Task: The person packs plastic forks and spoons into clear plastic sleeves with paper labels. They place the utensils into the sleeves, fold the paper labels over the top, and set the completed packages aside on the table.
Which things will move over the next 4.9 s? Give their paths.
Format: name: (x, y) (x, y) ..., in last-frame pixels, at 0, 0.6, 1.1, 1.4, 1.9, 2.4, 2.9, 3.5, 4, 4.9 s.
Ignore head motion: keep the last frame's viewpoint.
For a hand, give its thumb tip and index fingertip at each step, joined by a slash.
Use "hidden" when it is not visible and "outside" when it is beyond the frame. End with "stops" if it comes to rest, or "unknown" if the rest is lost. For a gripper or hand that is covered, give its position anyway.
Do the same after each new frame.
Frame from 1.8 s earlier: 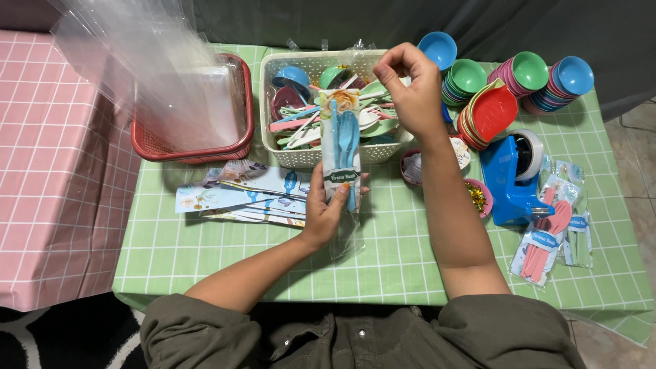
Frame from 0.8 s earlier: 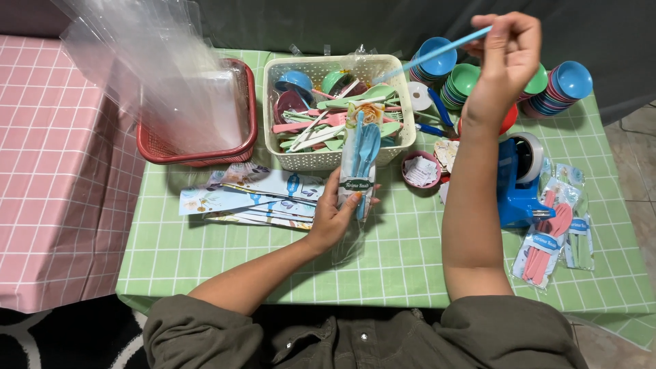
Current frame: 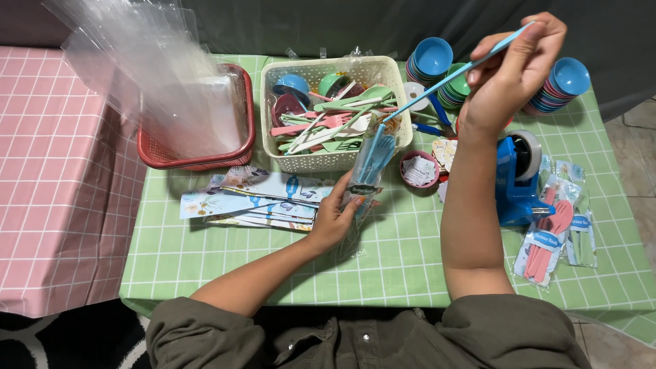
clear packet of blue cutlery with floral label: (371, 167) (374, 170) (369, 166) (362, 160) (356, 159) (353, 176) (358, 168) (361, 168) (362, 173) (373, 178)
blue plastic chopstick: (458, 72) (381, 121) (369, 132) (358, 148) (350, 153) (346, 174) (349, 169) (352, 170) (354, 174) (364, 180)
left hand: (363, 199)/(360, 167) (365, 201)/(360, 167) (363, 197)/(356, 165) (358, 194)/(353, 162) (357, 192)/(352, 161) (356, 197)/(345, 160) (365, 198)/(355, 168) (358, 191)/(358, 173) (351, 189)/(360, 168) (353, 192)/(366, 171)
right hand: (539, 28)/(520, 30) (393, 53)/(397, 57) (380, 64)/(387, 71) (361, 88)/(372, 94) (359, 94)/(350, 94) (356, 117)/(355, 120) (362, 111)/(360, 111) (380, 87)/(383, 71) (390, 133)/(415, 104) (372, 167)/(375, 130)

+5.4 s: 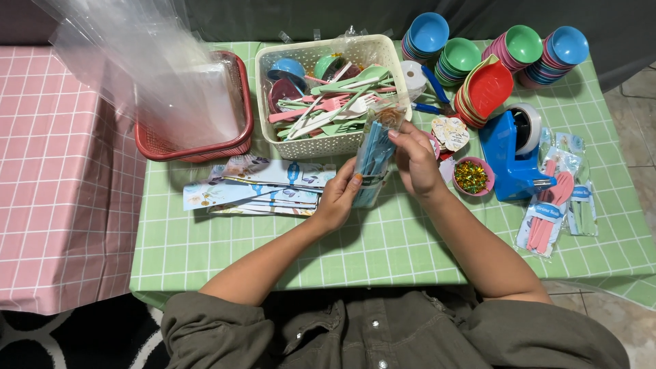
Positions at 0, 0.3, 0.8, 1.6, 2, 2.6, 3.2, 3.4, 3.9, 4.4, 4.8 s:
clear packet of blue cutlery with floral label: (376, 157) (377, 162) (377, 162) (392, 177) (385, 168) (379, 162) (379, 165) (379, 165) (380, 196) (371, 217) (371, 215)
blue plastic chopstick: (368, 160) (369, 164) (369, 165) (383, 180) (376, 171) (370, 166) (370, 168) (371, 167) (372, 200) (363, 222) (364, 220)
left hand: (357, 172)/(368, 150) (359, 175)/(371, 154) (356, 175)/(370, 155) (371, 186)/(386, 169) (362, 181)/(376, 164) (355, 175)/(370, 158) (357, 175)/(371, 156) (356, 176)/(370, 159) (367, 181)/(367, 159) (348, 165)/(341, 157) (342, 161)/(355, 151)
right hand: (391, 130)/(386, 125) (383, 135)/(383, 132) (385, 130)/(390, 138) (415, 112)/(418, 108) (397, 133)/(395, 111) (388, 144)/(388, 110) (393, 140)/(387, 105) (398, 126)/(392, 101) (401, 127)/(384, 135) (396, 152)/(391, 136) (387, 157)/(372, 156)

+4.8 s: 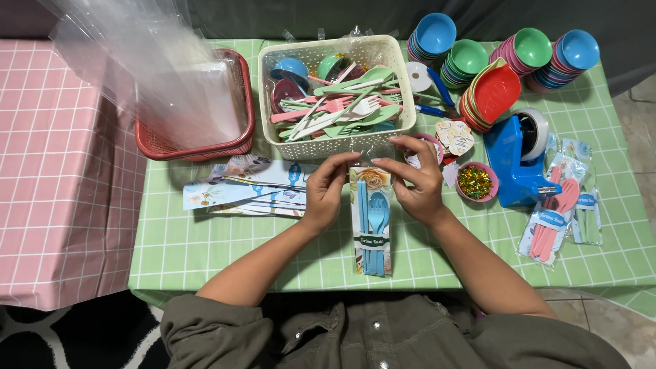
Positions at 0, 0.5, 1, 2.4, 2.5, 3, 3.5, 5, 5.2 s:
clear packet of blue cutlery with floral label: (372, 220) (372, 219) (386, 214) (376, 206) (376, 206) (374, 205) (371, 200) stops
blue plastic chopstick: (365, 225) (366, 224) (379, 220) hidden hidden hidden hidden hidden hidden
left hand: (344, 165)/(358, 156) (353, 166)/(360, 159) (356, 172)/(362, 167) (354, 176)/(362, 168) (354, 176)/(361, 168) (358, 174)/(365, 164) (354, 172)/(361, 159) (353, 171)/(356, 155) (356, 171)/(356, 154)
right hand: (390, 162)/(374, 161) (388, 168)/(379, 167) (389, 167)/(396, 171) (410, 125)/(411, 127) (408, 124)/(410, 127) (375, 168)/(372, 166) (374, 174)/(368, 175) (389, 175)/(375, 174) (386, 174)/(374, 172)

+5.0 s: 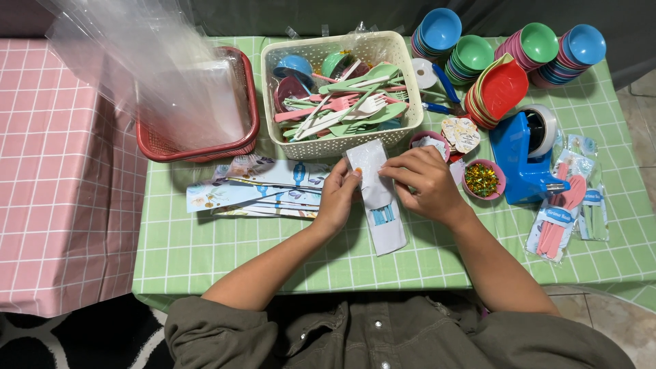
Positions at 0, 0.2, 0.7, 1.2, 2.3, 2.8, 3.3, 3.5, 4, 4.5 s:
right hand: (396, 174)/(382, 174) (393, 174)/(381, 171) (434, 137)/(425, 131) (419, 102)/(424, 102) (381, 173)/(382, 172) (377, 175)/(379, 171) (376, 178)/(377, 173) (373, 178)/(376, 160) (395, 169)/(387, 170) (371, 202)/(374, 167)

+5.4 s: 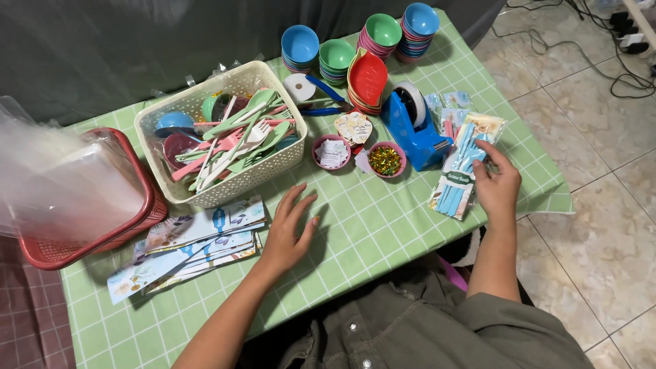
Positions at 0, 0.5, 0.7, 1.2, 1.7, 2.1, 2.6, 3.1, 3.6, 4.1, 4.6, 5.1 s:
empty clear plastic sleeve: hidden hidden hidden hidden hidden outside outside (213, 167) (300, 217) (305, 221) (311, 220) (322, 233)
light blue floral paper label: (203, 224) (203, 224) (203, 224) (203, 224) (203, 224) (203, 224) (203, 224) (203, 224) (203, 224) (203, 224) (205, 229) (285, 215)
left hand: (315, 219)/(316, 197) (319, 224)/(315, 197) (319, 225)/(309, 196) (317, 227)/(298, 194) (205, 199)/(195, 184) outside outside (222, 200)/(176, 163) (295, 216)/(291, 193) (248, 225)/(249, 210) (239, 217)/(245, 205) (311, 256)/(314, 257)
right hand: (477, 162)/(478, 142) (462, 170)/(474, 151) (465, 153)/(476, 136) (320, 197)/(291, 188) (310, 205)/(294, 197) (307, 211)/(293, 199) (307, 213)/(294, 199) (306, 210)/(296, 200) (306, 182)/(302, 183) (305, 180)/(300, 175) (302, 189)/(292, 187) (310, 169)/(300, 211)

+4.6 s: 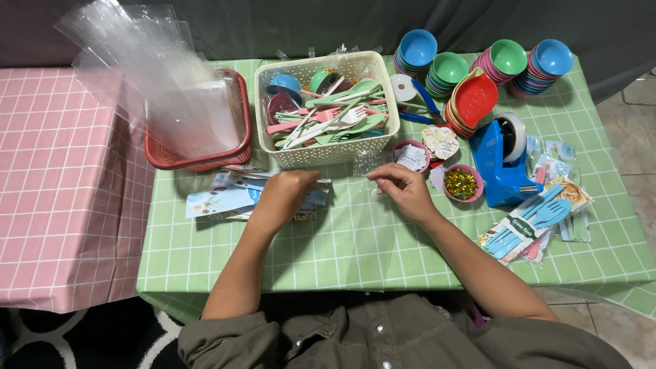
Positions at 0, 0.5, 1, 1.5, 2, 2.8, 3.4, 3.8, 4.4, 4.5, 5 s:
empty clear plastic sleeve: (373, 210) (380, 226) (408, 245) (402, 246) (413, 227) (394, 205) (370, 217) (361, 220) (356, 222) (358, 222) (375, 223)
light blue floral paper label: (275, 184) (358, 195) (389, 207) (379, 212) (392, 183) (411, 153) (411, 146) (443, 111) (441, 111) (438, 110) (433, 131)
left hand: (311, 184)/(320, 175) (379, 236)/(379, 240) (293, 164)/(284, 139) (317, 154)/(303, 119) (318, 139)/(313, 97) (385, 174)/(386, 159) (364, 173)/(356, 167) (354, 169)/(340, 149) (357, 171)/(350, 150) (356, 171)/(351, 154) (355, 171)/(350, 173)
right hand: (376, 180)/(368, 174) (393, 163)/(366, 199) (381, 208)/(397, 219) (379, 221)/(398, 227) (394, 191)/(404, 208) (413, 150)/(408, 168) (412, 149)/(403, 164) (420, 141)/(433, 122) (397, 135)/(409, 126) (396, 137)/(407, 128) (390, 148)/(400, 133)

